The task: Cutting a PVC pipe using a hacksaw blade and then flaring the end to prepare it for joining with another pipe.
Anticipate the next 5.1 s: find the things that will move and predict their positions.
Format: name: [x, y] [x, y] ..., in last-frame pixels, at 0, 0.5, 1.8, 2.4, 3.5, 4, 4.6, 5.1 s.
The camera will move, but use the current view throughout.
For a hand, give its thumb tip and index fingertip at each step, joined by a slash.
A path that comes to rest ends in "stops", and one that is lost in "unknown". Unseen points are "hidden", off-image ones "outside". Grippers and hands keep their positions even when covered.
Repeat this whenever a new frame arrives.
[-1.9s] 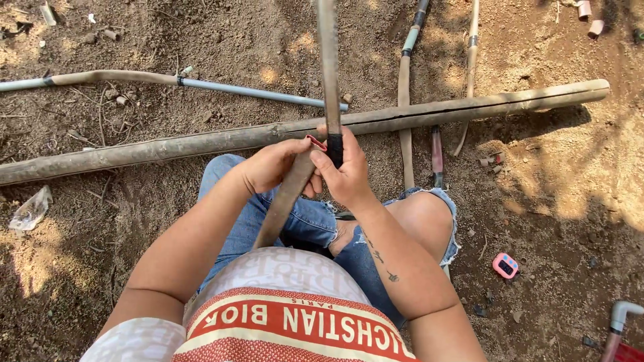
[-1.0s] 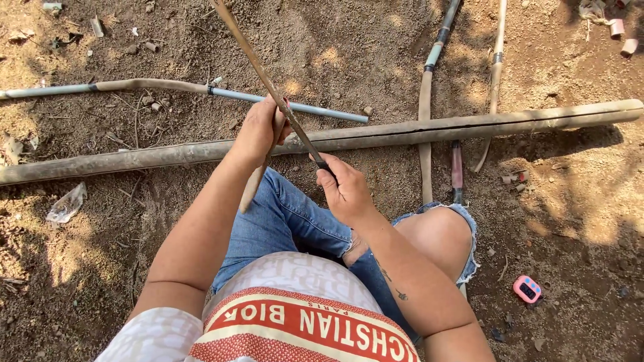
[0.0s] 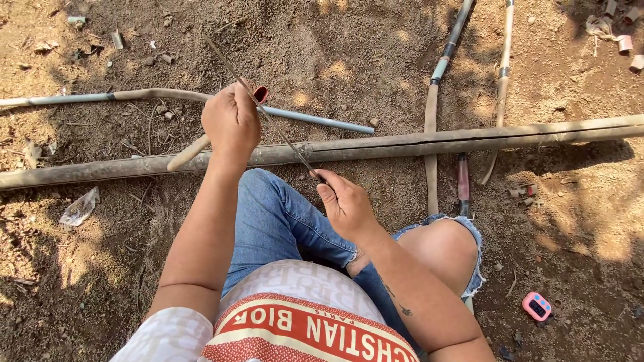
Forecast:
hacksaw blade with black handle: [267, 117] [261, 123] [265, 125] [474, 150] hidden hidden hidden hidden
short tan hose with red lining: [213, 136] [208, 141] [280, 164] [215, 194] [219, 173] [240, 172] [250, 172] [246, 179]
pink and black taped pipe: [463, 188] [463, 188] [463, 188] hidden [462, 229] [540, 197] [607, 54] [507, 56]
pale green pipe with pink tip: [469, 305] [469, 305] [469, 305] [469, 305] hidden [453, 309] [476, 29] [364, 66]
left hand: [247, 81]/[256, 106] [236, 87]/[243, 109] [292, 162]/[295, 165] [265, 163]/[264, 168] [277, 191]/[272, 175] [266, 181]/[272, 167] [284, 181]/[286, 166] [281, 187]/[284, 171]
right hand: [321, 185]/[313, 172] [317, 187]/[312, 175] [287, 179]/[299, 157] [454, 193]/[465, 183] [443, 274]/[450, 281] [483, 243]/[493, 252] outside [515, 67]/[479, 49]

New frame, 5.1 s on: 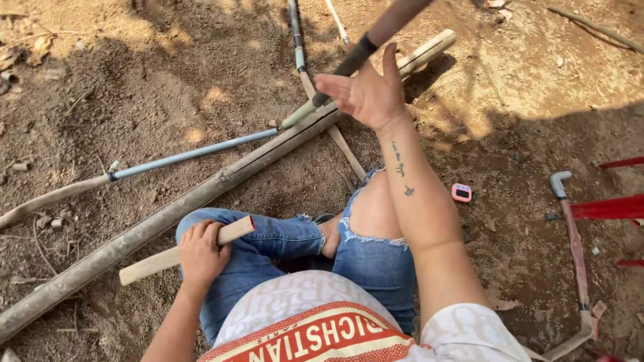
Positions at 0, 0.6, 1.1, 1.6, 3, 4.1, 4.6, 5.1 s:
short tan hose with red lining: [184, 252] [167, 242] [196, 249] [233, 248] [237, 242] [292, 236] [304, 255] [312, 259]
pink and black taped pipe: [370, 42] [347, 101] [335, 125] [348, 124] [371, 133] hidden hidden [392, 188]
pale green pipe with pink tip: [299, 114] [360, 95] [392, 85] hidden [430, 103] hidden hidden hidden
left hand: [225, 239]/[220, 223] [197, 238]/[189, 224] [220, 220]/[218, 218] [240, 194]/[257, 200] [286, 210]/[283, 197] [317, 238]/[311, 236] [328, 269]/[319, 269] [333, 274]/[322, 272]
right hand: [382, 50]/[343, 42] [337, 71]/[329, 67] [318, 104]/[311, 113] [327, 108]/[323, 98] [380, 111]/[369, 116] unknown

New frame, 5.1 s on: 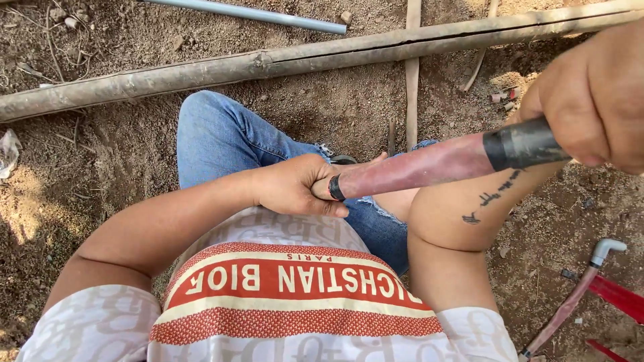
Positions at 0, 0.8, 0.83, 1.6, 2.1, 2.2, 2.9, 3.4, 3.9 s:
short tan hose with red lining: [322, 189] [264, 195] [254, 200] [250, 196] [300, 141] [308, 137] [227, 213] [232, 206] [182, 169]
pink and black taped pipe: [478, 153] [445, 104] [453, 93] [444, 78] [414, 63] [395, 65] [335, 89] [353, 87] [301, 91]
left hand: [338, 215]/[326, 208] [324, 195]/[328, 195] [324, 198]/[337, 202] [330, 185]/[307, 187] [333, 158]/[315, 160] [343, 154]/[331, 147] [296, 179]/[280, 185] [313, 179]/[288, 184] [243, 157]/[230, 159]
right hand: outside outside/[622, 28] [639, 14]/[610, 14] [448, 121]/[413, 137] [407, 78]/[380, 116] [392, 67]/[369, 106] outside outside outside

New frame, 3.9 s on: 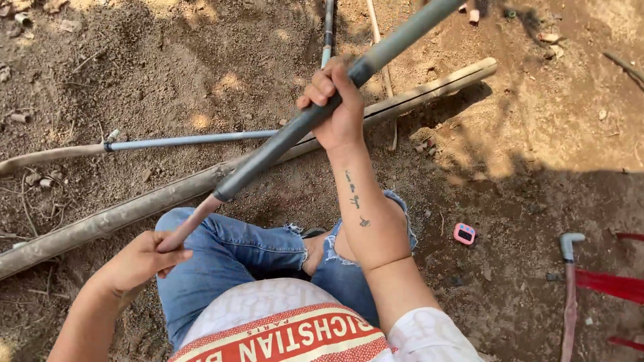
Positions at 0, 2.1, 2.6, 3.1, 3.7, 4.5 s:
short tan hose with red lining: [131, 287] hidden hidden hidden [119, 140] [108, 178]
pink and black taped pipe: [223, 193] hidden hidden hidden outside outside
pale green pipe with pink tip: [413, 30] [407, 82] [405, 83] [393, 88] [334, 148] [326, 125]
right hand: [342, 73]/[335, 80] [407, 64]/[394, 72] [397, 65]/[377, 73] [378, 74]/[359, 76] [286, 149]/[273, 115] [273, 153]/[261, 134]

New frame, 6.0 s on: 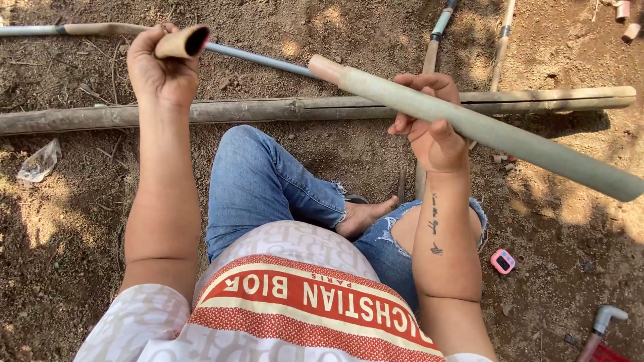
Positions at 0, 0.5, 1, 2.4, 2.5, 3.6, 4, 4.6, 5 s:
short tan hose with red lining: [173, 45] [224, 70] [260, 107] [98, 7] [93, 5] outside outside [244, 25] [234, 12]
pink and black taped pipe: [107, 34] [172, 15] [208, 32] hidden hidden hidden hidden hidden hidden
pale green pipe with pink tip: [468, 123] [425, 129] [369, 106] [290, 154] [291, 155] [284, 174] [285, 174] [346, 193] [346, 134]
left hand: [152, 27]/[158, 22] [230, 55]/[241, 54] [272, 100]/[279, 108] outside outside outside outside [287, 115]/[301, 107] outside/[263, 20]
right hand: [438, 122]/[420, 76] [384, 127]/[374, 91] [384, 116]/[373, 104] [292, 176]/[287, 129] [291, 178]/[287, 129] [286, 198]/[283, 146] [284, 196]/[281, 149] [310, 151]/[310, 157] [325, 147]/[329, 127]

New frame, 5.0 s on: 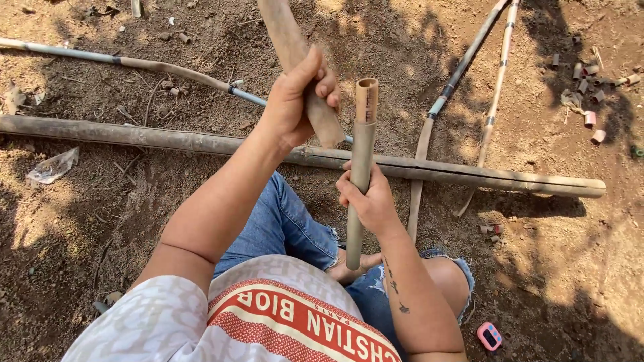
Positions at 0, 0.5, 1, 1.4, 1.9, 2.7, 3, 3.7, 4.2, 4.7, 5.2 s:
short tan hose with red lining: [299, 65] [324, 129] [334, 139] [337, 140] [334, 147] [285, 91] [225, 105] [235, 130] [266, 147] [279, 164] [273, 163]
pink and black taped pipe: hidden [291, 81] [301, 97] [306, 101] [302, 107] [313, 87] [133, 92] [166, 119] [196, 122] [220, 122] [208, 114]
pale green pipe with pink tip: [360, 173] [365, 164] [388, 175] [382, 174] [385, 181] [362, 174] [351, 178] [356, 191] [375, 224] [377, 241] [373, 237]
left hand: [310, 48]/[317, 74] [333, 115]/[343, 135] [354, 171]/[367, 140] [356, 180]/[369, 146] [355, 177]/[364, 152] [323, 84]/[294, 85] [279, 111]/[275, 108] [288, 132]/[274, 132] [316, 160]/[310, 153] [323, 185]/[316, 178] [309, 187]/[307, 181]
right hand: [341, 181]/[346, 165] [335, 170]/[355, 148] [352, 176]/[368, 149] [346, 177]/[368, 148] [347, 177]/[362, 156] [352, 180]/[358, 149] [337, 177]/[338, 156] [332, 182]/[334, 166] [358, 212]/[367, 207] [357, 231]/[365, 231] [352, 229]/[359, 232]

